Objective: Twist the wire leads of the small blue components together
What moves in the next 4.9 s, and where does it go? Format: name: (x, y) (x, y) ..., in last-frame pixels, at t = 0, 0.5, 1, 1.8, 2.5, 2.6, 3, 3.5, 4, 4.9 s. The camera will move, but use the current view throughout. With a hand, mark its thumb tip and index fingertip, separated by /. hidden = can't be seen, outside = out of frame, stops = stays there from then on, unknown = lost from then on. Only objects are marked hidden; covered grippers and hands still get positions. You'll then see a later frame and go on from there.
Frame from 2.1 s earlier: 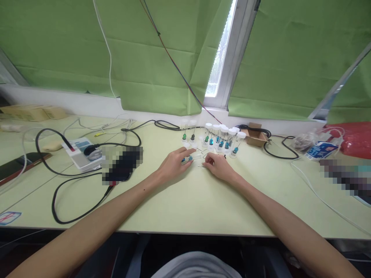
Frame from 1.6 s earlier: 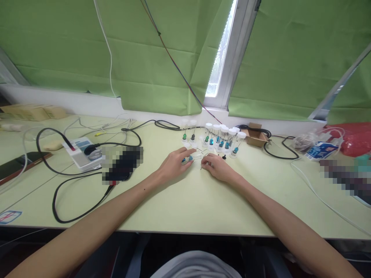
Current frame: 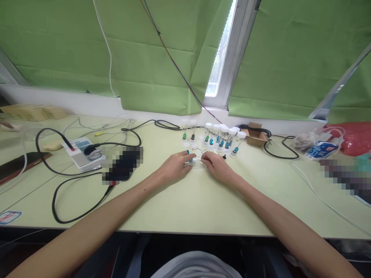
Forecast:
blue component in clear white-capped holder: (189, 163) (190, 163) (190, 163) (190, 162) (181, 149) (180, 148) (184, 157) (186, 153) stops
left hand: (190, 164)/(197, 157) (192, 166)/(198, 158) (193, 166)/(199, 158) (199, 164)/(201, 155) (189, 148)/(186, 140) (188, 147)/(184, 140) (189, 147)/(186, 143) (193, 155)/(187, 150) (192, 158)/(187, 154) (190, 156)/(186, 153)
right hand: (205, 160)/(203, 162) (203, 159)/(203, 154) (203, 158)/(205, 154) (206, 153)/(207, 151) (211, 150)/(209, 154) (211, 151)/(209, 154) (211, 152)/(208, 153) (201, 155)/(198, 152) (194, 150)/(192, 147) (195, 149)/(192, 142)

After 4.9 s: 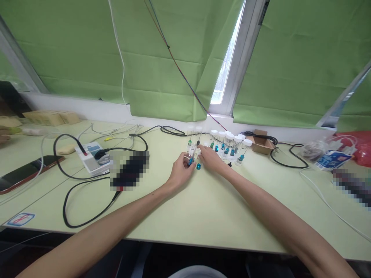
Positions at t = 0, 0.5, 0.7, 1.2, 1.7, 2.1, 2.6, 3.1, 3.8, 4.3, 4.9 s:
left hand: (196, 163)/(192, 159) (195, 161)/(191, 158) (196, 161)/(192, 157) (197, 162)/(194, 157) (197, 163)/(195, 159) (198, 165)/(196, 161) (200, 167)/(198, 163) (199, 167)/(197, 165) (198, 170)/(198, 168) stops
right hand: (200, 155)/(197, 148) (205, 136)/(203, 134) (204, 137)/(201, 135) (205, 140)/(201, 138) (202, 141)/(202, 148) (202, 144)/(200, 146) (198, 147)/(203, 152) (196, 148)/(200, 152) (202, 150)/(203, 156) (201, 150)/(200, 155) (201, 150)/(204, 157)

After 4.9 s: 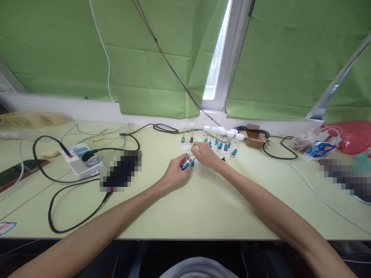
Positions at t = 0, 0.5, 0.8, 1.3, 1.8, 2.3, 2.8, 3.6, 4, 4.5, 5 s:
blue component in clear white-capped holder: (188, 161) (188, 161) (189, 158) (194, 147) (194, 139) stops
left hand: (189, 167)/(191, 165) (192, 165)/(189, 165) (195, 163)/(195, 163) (191, 156)/(186, 147) (186, 159)/(186, 154) (186, 160)/(187, 155) (186, 161)/(187, 155) (185, 160)/(187, 157) (193, 166)/(194, 159) (194, 167)/(195, 166) (194, 167)/(195, 166)
right hand: (194, 147)/(197, 154) (189, 147)/(192, 151) (186, 147)/(190, 147) (192, 136)/(196, 136) (191, 134)/(194, 130) (193, 136)/(196, 130) (193, 133)/(195, 127) (215, 155)/(213, 152) (227, 160)/(224, 162) stops

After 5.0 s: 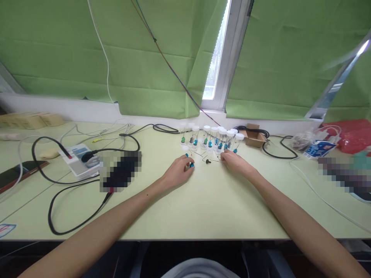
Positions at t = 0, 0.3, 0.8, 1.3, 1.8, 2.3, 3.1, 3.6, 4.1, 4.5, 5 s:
black component with wire leads: (221, 158) (221, 158) (220, 158) (220, 158) (220, 156) (208, 164) (209, 167) (210, 167) (210, 165) stops
right hand: (227, 161)/(226, 163) (226, 161)/(226, 164) (223, 160)/(224, 164) (224, 160)/(224, 163) (225, 158)/(222, 160) (211, 163)/(212, 166) (208, 168)/(209, 169) (209, 168)/(210, 168) (212, 164)/(211, 162) (214, 161)/(212, 159) (213, 161)/(212, 159)

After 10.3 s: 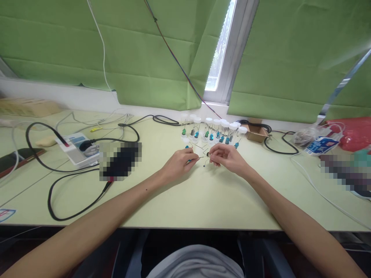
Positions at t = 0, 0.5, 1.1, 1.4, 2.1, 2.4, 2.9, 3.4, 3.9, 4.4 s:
blue component with wire leads: (191, 161) (190, 162) (192, 161) (193, 161) (186, 148) (189, 149) (191, 151) stops
black component with wire leads: (210, 158) (211, 158) (211, 157) (212, 157) (224, 151) (224, 152) hidden hidden hidden hidden
left hand: (198, 159)/(199, 163) (197, 159)/(197, 166) (199, 160)/(201, 161) (198, 162)/(202, 160) (194, 149)/(193, 149) (196, 150)/(193, 149) (197, 153)/(195, 150) stops
right hand: (209, 157)/(211, 155) (209, 156)/(212, 153) (210, 157)/(212, 154) (210, 157)/(212, 154) (225, 142)/(224, 142) (227, 146)/(222, 144) (217, 149)/(216, 152) (206, 156)/(205, 150) (205, 157)/(202, 155) (206, 158)/(204, 159)

